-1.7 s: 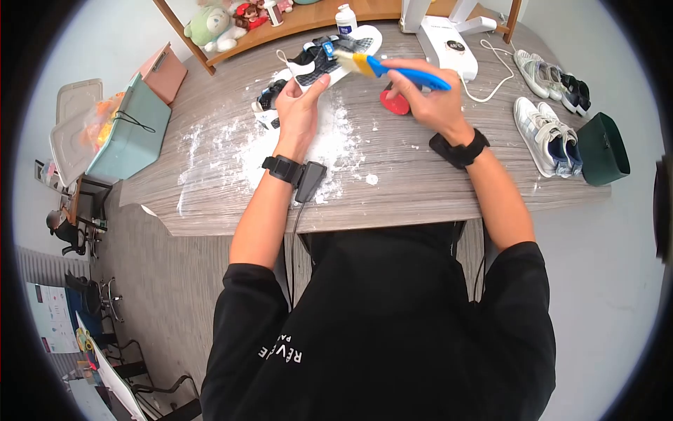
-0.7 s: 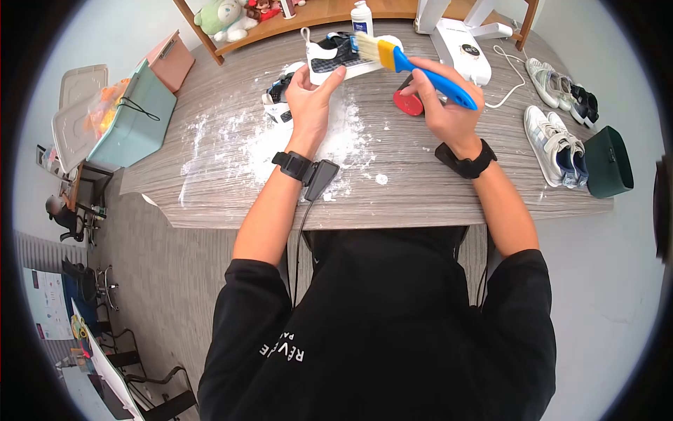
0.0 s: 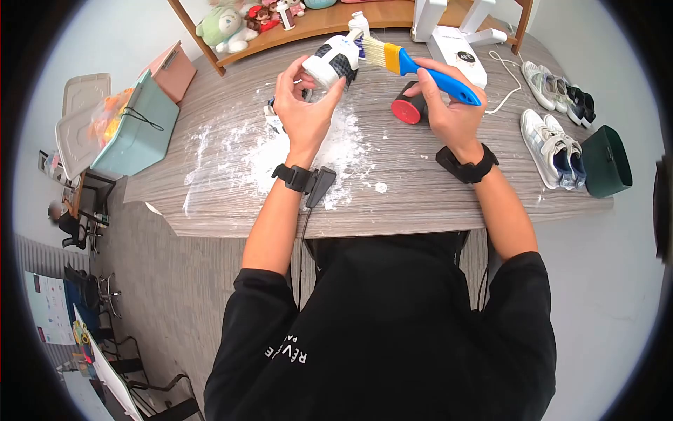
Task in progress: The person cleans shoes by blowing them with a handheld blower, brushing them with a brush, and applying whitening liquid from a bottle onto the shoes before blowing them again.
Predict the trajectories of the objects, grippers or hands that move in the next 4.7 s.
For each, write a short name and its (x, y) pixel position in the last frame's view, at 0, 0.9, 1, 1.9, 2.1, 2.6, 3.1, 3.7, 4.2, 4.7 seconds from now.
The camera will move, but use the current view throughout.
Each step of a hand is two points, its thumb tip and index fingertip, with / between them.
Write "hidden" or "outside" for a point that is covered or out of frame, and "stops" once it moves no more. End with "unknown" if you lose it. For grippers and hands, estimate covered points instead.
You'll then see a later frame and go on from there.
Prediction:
black and white child's sneaker: (336, 58) (356, 77) (360, 77) (356, 75) (355, 76) (354, 75) (352, 72) (346, 82) (346, 75) (348, 75)
blue and yellow brush: (416, 67) (406, 73) (418, 66) (399, 83) (396, 81) (394, 82) (390, 83) (364, 41) (371, 25) (385, 23)
left hand: (340, 82)/(305, 58) (340, 105)/(347, 76) (345, 112)/(349, 83) (348, 114)/(342, 93) (346, 113)/(342, 96) (347, 112)/(343, 96) (341, 110)/(337, 95) (338, 109)/(332, 100) (338, 108)/(331, 99) (341, 105)/(332, 92)
right hand: (416, 77)/(413, 64) (416, 69)/(412, 67) (422, 66)/(420, 63) (406, 86)/(401, 81) (401, 89)/(397, 77) (398, 92)/(395, 78) (395, 89)/(390, 80) (364, 42)/(362, 43) (372, 23)/(371, 23) (383, 21)/(383, 22)

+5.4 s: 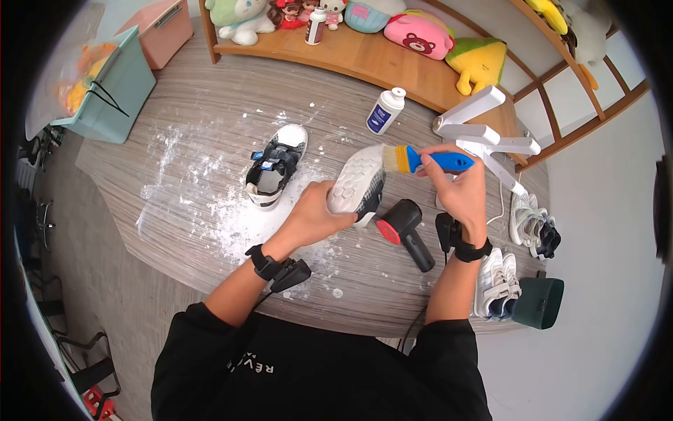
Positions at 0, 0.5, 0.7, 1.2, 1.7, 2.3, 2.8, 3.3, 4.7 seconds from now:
black and white child's sneaker: (360, 183) (359, 188) (358, 178) (360, 185) (361, 189) (356, 194) (362, 187) (361, 186) (352, 169)
blue and yellow brush: (425, 160) (408, 163) (399, 173) (403, 172) (416, 158) (395, 181) (429, 160) (418, 165) (403, 171)
left hand: (352, 219)/(336, 184) (352, 206)/(342, 174) (346, 207)/(340, 175) (338, 211)/(338, 177) (338, 214)/(338, 181) (330, 214)/(343, 180) (327, 211)/(341, 175) (328, 210)/(340, 174) (334, 188)/(340, 186)
right hand: (422, 160)/(422, 157) (410, 159)/(408, 157) (406, 160)/(402, 160) (401, 170)/(403, 170) (418, 154)/(414, 154) (394, 181)/(391, 179) (430, 155)/(426, 154) (418, 166)/(417, 164) (407, 184)/(400, 171)

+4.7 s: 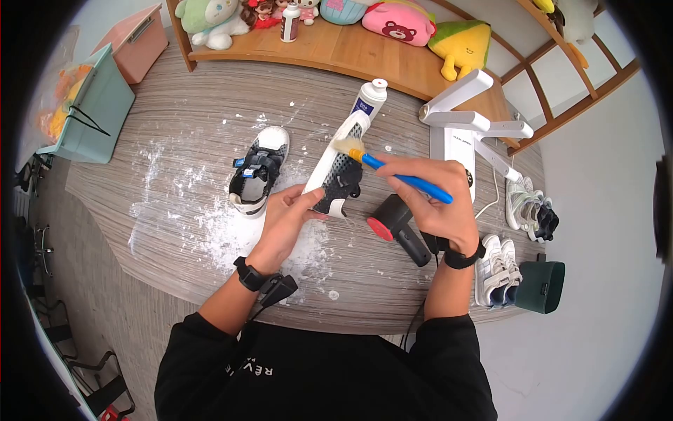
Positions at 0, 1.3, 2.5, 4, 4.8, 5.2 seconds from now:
black and white child's sneaker: (336, 168) (349, 165) (358, 190) (351, 186) stops
blue and yellow brush: (387, 168) (436, 145) (401, 198) (392, 171) (426, 147) (423, 159)
left hand: (319, 190)/(325, 187) (325, 205)/(306, 166) (342, 225)/(325, 175) (337, 226)/(332, 194) stops
right hand: (393, 181)/(384, 169) (434, 140)/(429, 132) (400, 201)/(399, 194) (390, 174)/(386, 168) (421, 147)/(421, 144) (419, 163)/(417, 159)

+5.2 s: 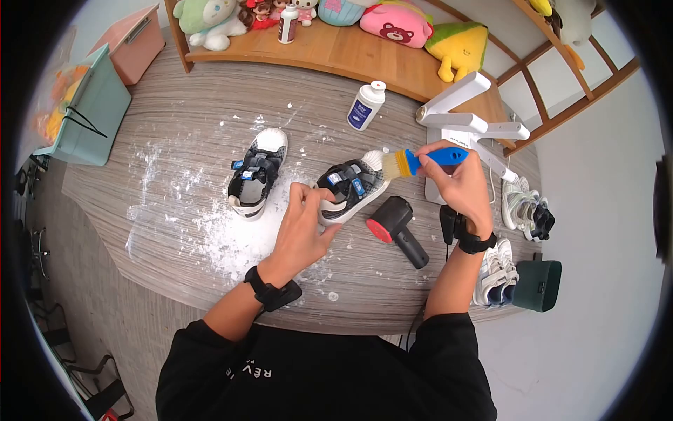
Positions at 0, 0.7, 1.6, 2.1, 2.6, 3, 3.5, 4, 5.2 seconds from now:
blue and yellow brush: (423, 161) (412, 172) (392, 181) (388, 184) (383, 204) (374, 212) (377, 194) (424, 170) (421, 178)
right hand: (418, 166)/(416, 161) (408, 174)/(407, 169) (397, 178)/(394, 171) (388, 194)/(386, 187) (390, 205)/(385, 200) (382, 216)/(377, 209) (382, 203)/(378, 196) (421, 177)/(417, 171) (417, 184)/(417, 182)

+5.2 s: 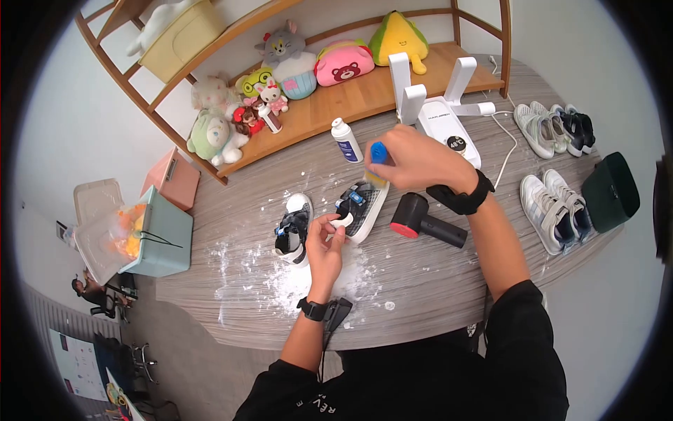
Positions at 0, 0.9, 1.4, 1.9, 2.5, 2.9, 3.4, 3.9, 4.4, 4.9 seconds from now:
black and white child's sneaker: (361, 205) (358, 195) (357, 194) (357, 194) (353, 202) (354, 169) (355, 170) (357, 189) (358, 194) (360, 200)
blue and yellow brush: (377, 164) (372, 199) (370, 202) (371, 202) (374, 200) (364, 210) (365, 212) (378, 209) (379, 194) (386, 173)
left hand: (344, 229)/(338, 218) (346, 226)/(348, 222) (349, 228)/(352, 223) (354, 230)/(353, 224) (357, 232)/(355, 226) (356, 232)/(355, 227) (355, 230)/(355, 225) (355, 231)/(355, 225) (353, 230)/(354, 226) (362, 238)/(361, 235)
right hand: (375, 170)/(380, 170) (370, 205)/(370, 200) (367, 208)/(367, 203) (370, 206)/(378, 197) (377, 208)/(390, 198) (373, 219)/(383, 208) (371, 220)/(385, 208) (381, 217)/(389, 209) (379, 197)/(379, 192) (383, 177)/(383, 173)

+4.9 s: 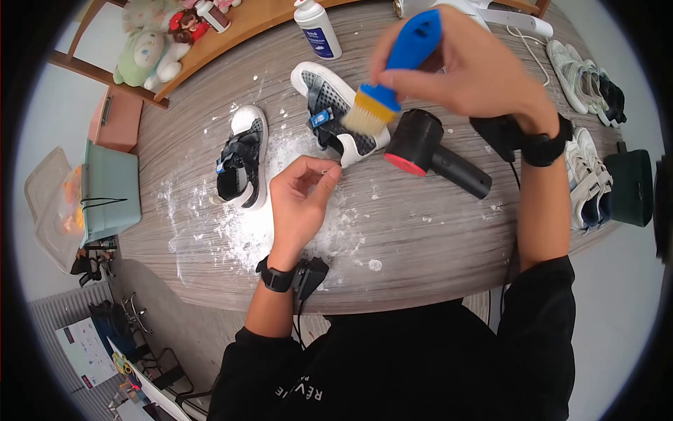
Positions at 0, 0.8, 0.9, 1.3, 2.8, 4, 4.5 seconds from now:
black and white child's sneaker: (336, 114) (333, 120) (328, 118) (327, 116) (331, 120) (338, 120) (336, 127)
blue and yellow brush: (393, 76) (396, 56) (385, 90) (383, 76) (384, 32) (362, 40) (353, 69)
left hand: (338, 172)/(336, 167) (344, 180)/(343, 174) (342, 177)/(339, 172) (328, 173)/(326, 169) (330, 175)/(329, 174) (295, 161)/(292, 152) (287, 161)/(284, 150)
right hand: (388, 83)/(385, 76) (387, 67)/(383, 60) (383, 83)/(378, 77) (383, 75)/(378, 70) (373, 43)/(367, 37) (363, 38)/(361, 44) (354, 60)/(351, 64)

